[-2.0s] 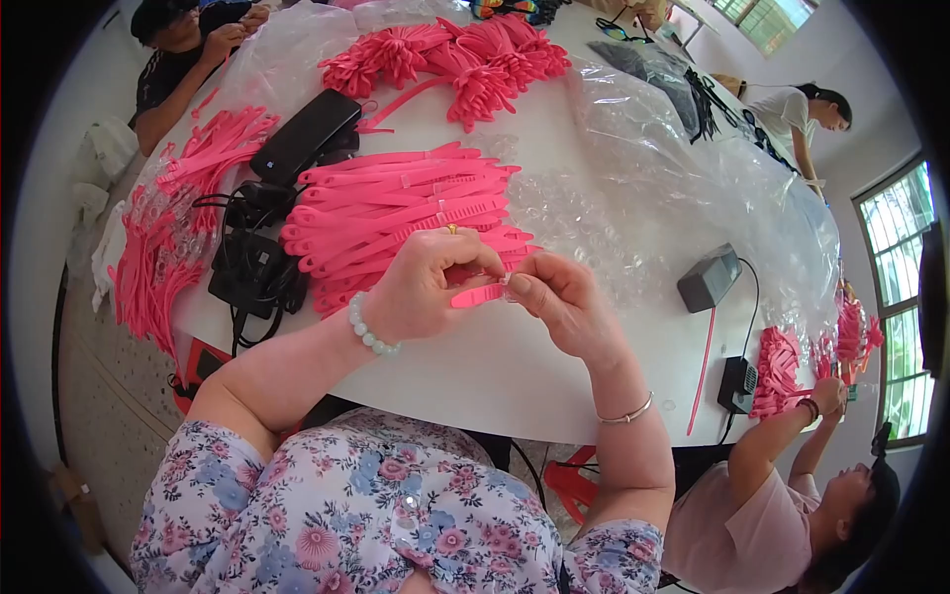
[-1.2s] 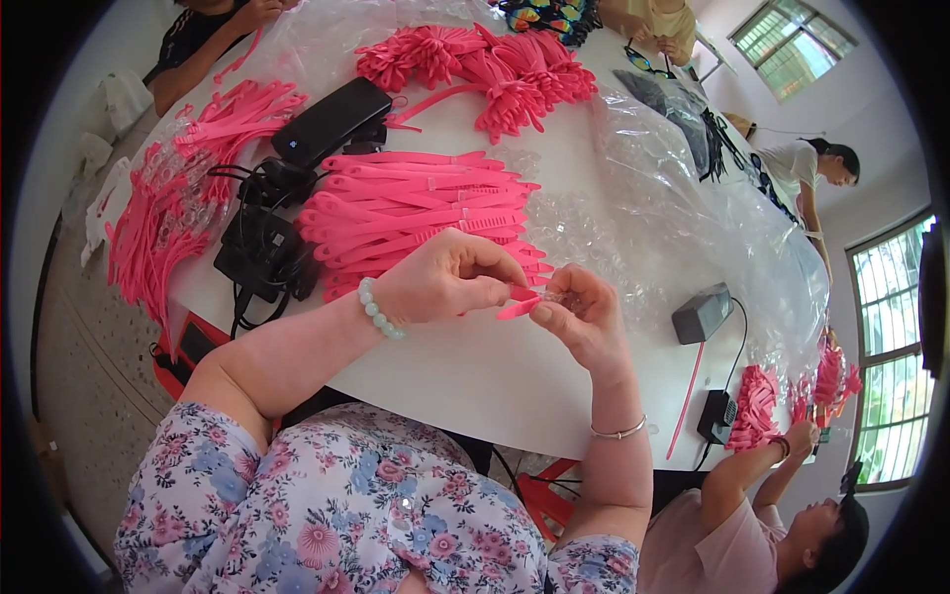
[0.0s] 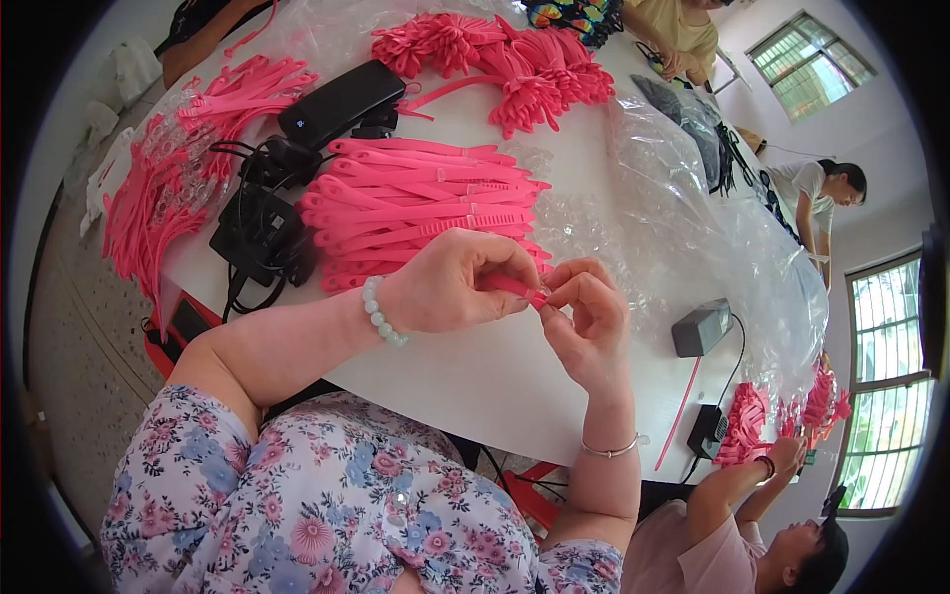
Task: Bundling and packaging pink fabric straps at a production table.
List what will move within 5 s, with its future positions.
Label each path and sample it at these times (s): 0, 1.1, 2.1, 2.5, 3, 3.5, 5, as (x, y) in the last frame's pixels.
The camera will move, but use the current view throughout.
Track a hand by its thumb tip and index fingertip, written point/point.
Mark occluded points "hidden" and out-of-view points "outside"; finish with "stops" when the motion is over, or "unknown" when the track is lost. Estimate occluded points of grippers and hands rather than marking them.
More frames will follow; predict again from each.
pink strap: (520, 291) (536, 277) (531, 286) (508, 288) (531, 294) (535, 296) (545, 287)
clear plastic buckle: (540, 297) hidden hidden hidden hidden hidden (567, 293)
left hand: (518, 305)/(531, 288) (512, 281)/(527, 272) (512, 286)/(518, 274) (508, 299)/(509, 287) (502, 291)/(508, 287) (503, 292)/(507, 282) (523, 278)/(541, 280)
right hand: (547, 312)/(552, 308) (526, 299)/(542, 269) (543, 295)/(552, 287) (533, 300)/(542, 292) (542, 306)/(549, 297) (545, 308)/(553, 297) (578, 290)/(568, 273)

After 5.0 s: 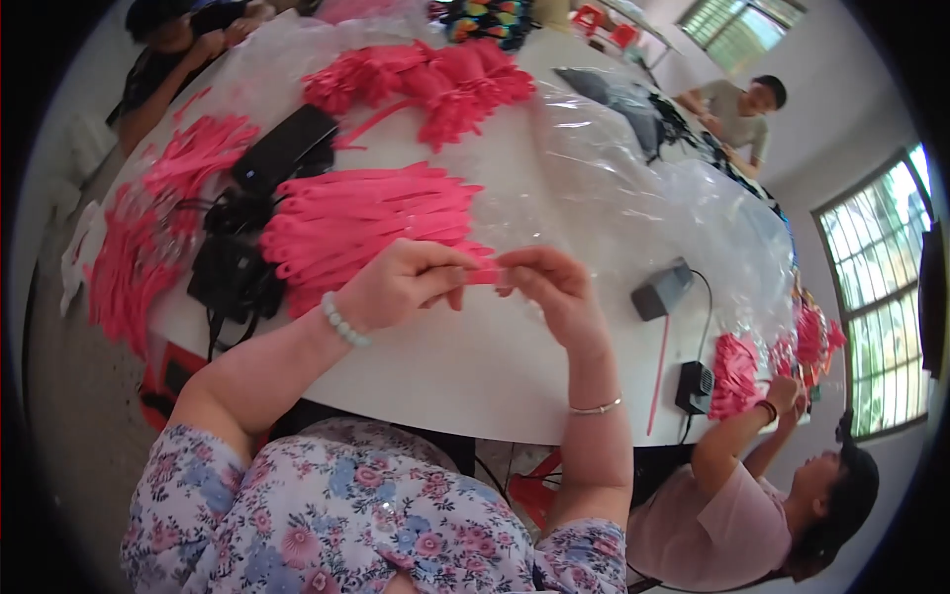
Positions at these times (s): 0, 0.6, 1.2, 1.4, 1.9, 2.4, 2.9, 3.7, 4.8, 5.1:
pink strap: (481, 276) (488, 285) (466, 276) (425, 344) (419, 394) (393, 380) (383, 360) (395, 406) (347, 345) (383, 323)
clear plastic buckle: (503, 278) (502, 281) (498, 281) (494, 309) (480, 331) (470, 306) (476, 284) (481, 323) (423, 220) (414, 224)
pink strap: hidden hidden hidden hidden hidden hidden hidden hidden (462, 236) (500, 247)
left hand: (458, 273)/(477, 271) (474, 289)/(487, 278) (467, 286)/(469, 294) (458, 291)/(479, 315) (453, 346)/(477, 354) (449, 309)/(466, 314) (460, 297)/(464, 304) (463, 341)/(472, 352) (410, 236)/(431, 235) (395, 229)/(431, 233)
right hand: (513, 273)/(500, 260) (512, 278)/(508, 266) (524, 283)/(518, 276) (524, 299)/(514, 293) (500, 310)/(486, 305) (476, 300)/(482, 295) (497, 273)/(484, 272) (485, 300)/(482, 293) (472, 255)/(452, 223) (540, 204)/(509, 210)

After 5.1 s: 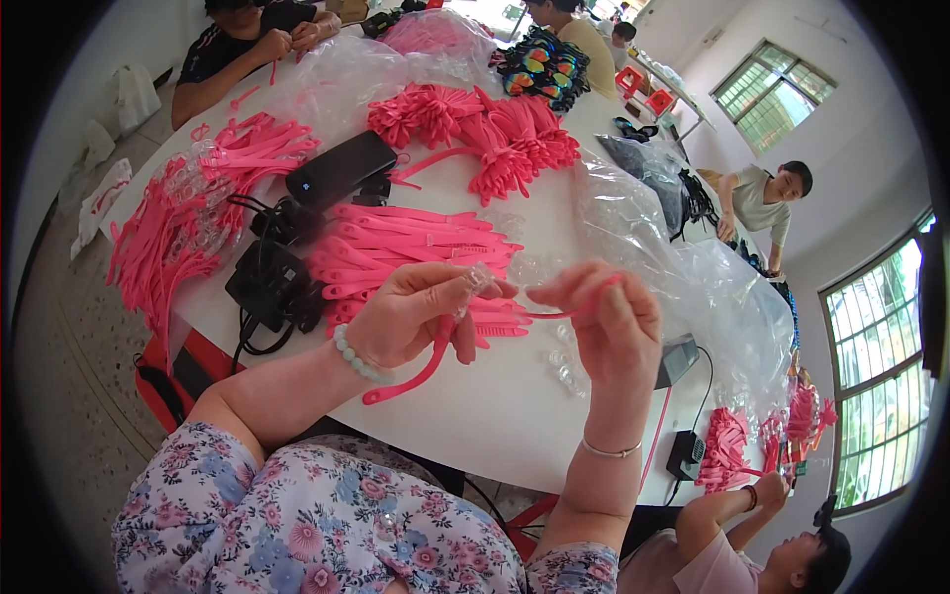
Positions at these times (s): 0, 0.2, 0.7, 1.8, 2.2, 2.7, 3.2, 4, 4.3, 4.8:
pink strap: (433, 361) (427, 358) (414, 354) (421, 362) (421, 360) (417, 353) (410, 359) (397, 363) (396, 361) (377, 384)
clear plastic buckle: (478, 278) (481, 283) (482, 298) (469, 299) (462, 289) (459, 286) (470, 296) (478, 290) (478, 286) (463, 281)
pink strap: (557, 315) (567, 362) (522, 356) (498, 353) (483, 329) (494, 304) (522, 353) (490, 324) (497, 304) (495, 279)
left hand: (461, 278)/(491, 288) (460, 285)/(484, 291) (465, 292)/(482, 289) (455, 287)/(471, 284) (449, 277)/(462, 275) (451, 278)/(458, 258) (458, 288)/(468, 282) (470, 295)/(480, 276) (471, 294)/(480, 276) (471, 293)/(473, 271)
right hand: (597, 284)/(569, 284) (600, 277)/(563, 286) (507, 294)/(501, 299) (476, 297)/(473, 296) (471, 301)/(469, 286) (478, 291)/(483, 283) (484, 297)/(485, 308) (489, 284)/(482, 308) (509, 280)/(500, 303) (521, 271)/(520, 296)

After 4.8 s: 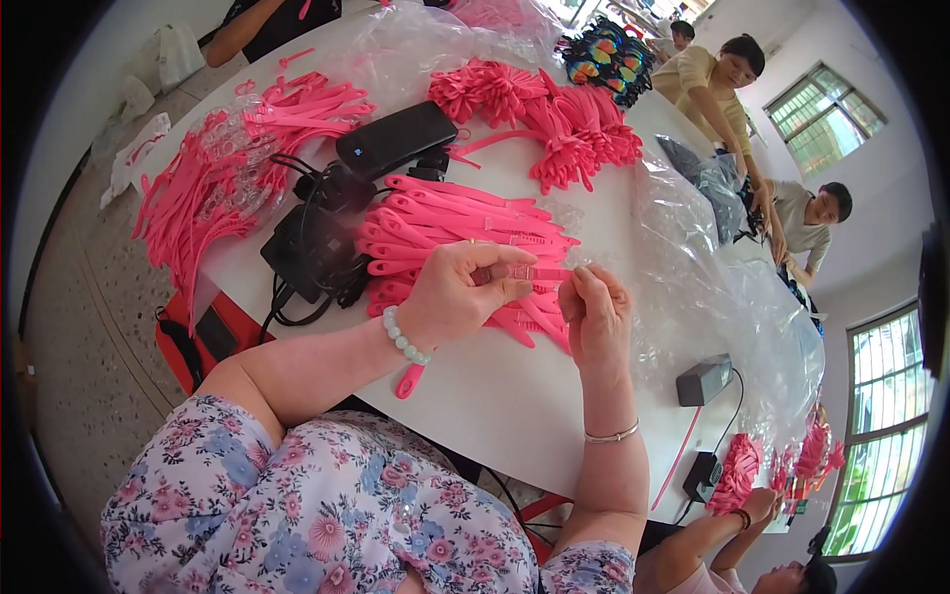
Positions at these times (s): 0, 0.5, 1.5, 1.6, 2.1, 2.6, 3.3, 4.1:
pink strap: (416, 371) (415, 372) (425, 356) (435, 343) (475, 324) (491, 350) (485, 352) (491, 357)
clear plastic buckle: (521, 273) (522, 272) (532, 287) (532, 296) (524, 305) hidden hidden (538, 313)
pink strap: (554, 275) (557, 273) (560, 296) (558, 302) (552, 321) (549, 315) stops
left hand: (527, 287)/(532, 264) (529, 287)/(534, 261) (521, 288)/(535, 280) (520, 294)/(534, 284) (510, 298)/(523, 287) (517, 295)/(529, 287) (502, 302)/(507, 293) (532, 324)/(539, 316)
right hand: (581, 270)/(577, 296) (593, 267)/(585, 293) (558, 299)/(554, 291) (556, 296)/(552, 294) (550, 305)/(543, 298) (550, 302)/(540, 289) (542, 307)/(535, 296) (554, 316)/(552, 301)

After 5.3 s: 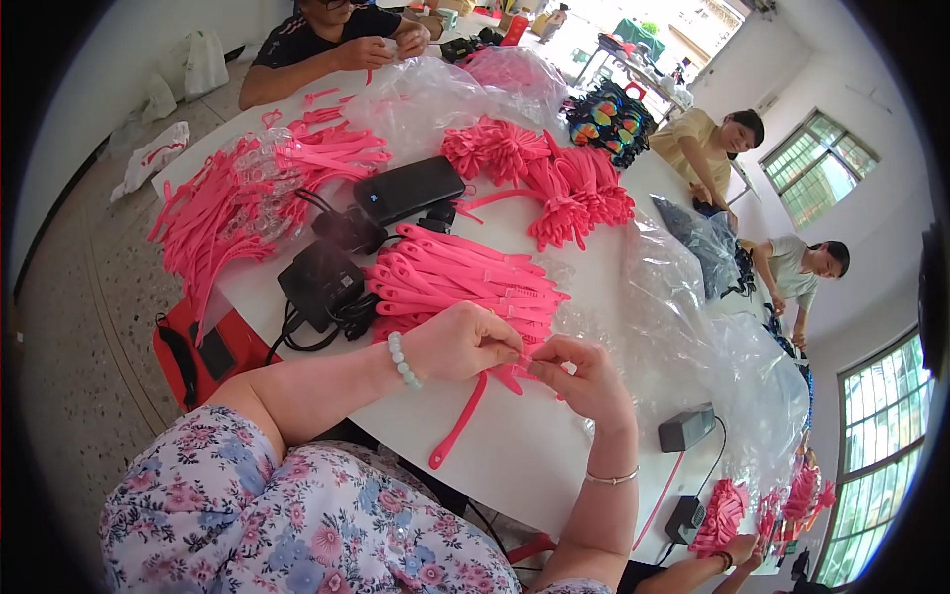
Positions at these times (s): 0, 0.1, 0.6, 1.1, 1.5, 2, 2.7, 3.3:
clear plastic buckle: (524, 359) (525, 359) hidden hidden hidden (523, 352) (529, 349) (516, 326)
pink strap: (528, 364) (529, 363) (523, 366) (517, 347) (523, 350) (518, 353) (528, 352) (541, 341)
left hand: (511, 358)/(520, 349) (515, 359)/(523, 349) (510, 361)/(523, 344) (504, 353)/(499, 342) (514, 353)/(515, 340) (520, 366)/(524, 344) (517, 358)/(518, 339) (509, 337)/(528, 320)
right hand: (536, 366)/(536, 359) (534, 365)/(536, 360) (535, 357)/(535, 356) (531, 352)/(539, 354) (536, 344)/(542, 349) (531, 342)/(531, 357) (543, 335)/(538, 354) (553, 333)/(543, 346)

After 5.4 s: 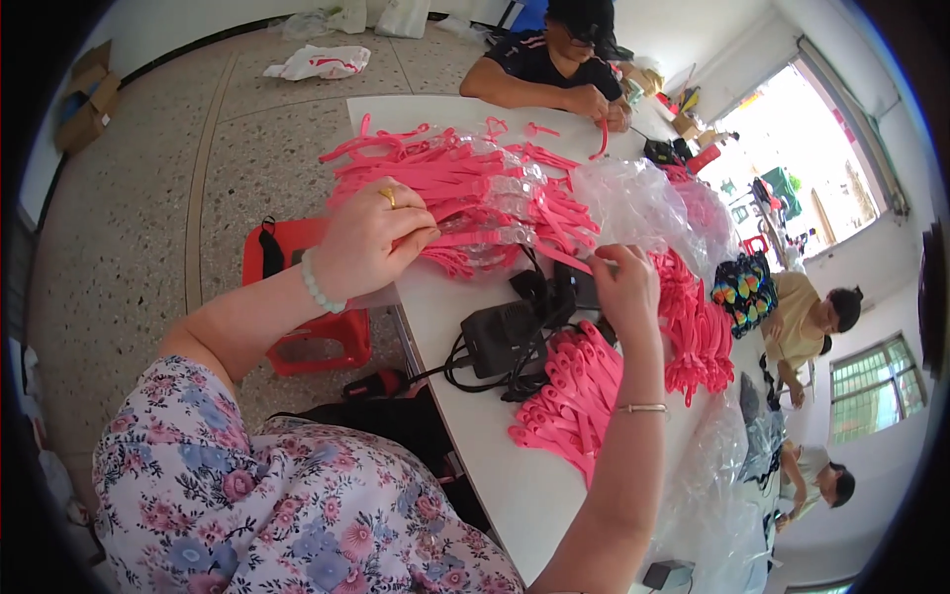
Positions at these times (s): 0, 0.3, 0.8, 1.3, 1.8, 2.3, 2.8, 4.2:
pink strap: hidden hidden hidden (652, 392) (667, 492) (643, 467) (644, 465) (630, 484)
left hand: (425, 237)/(427, 231) (497, 284)/(504, 278) (625, 391)/(626, 380) (642, 385)/(640, 379) (661, 498)/(654, 499) (640, 468)/(642, 466) (637, 464)/(639, 466) (637, 477)/(637, 479)
right hand: (594, 258)/(603, 254) (690, 366)/(693, 361) (676, 495)/(677, 489) (659, 489)/(661, 483) (676, 502)/(675, 486) (697, 515)/(696, 507) (648, 489)/(658, 482) (654, 497)/(652, 488)

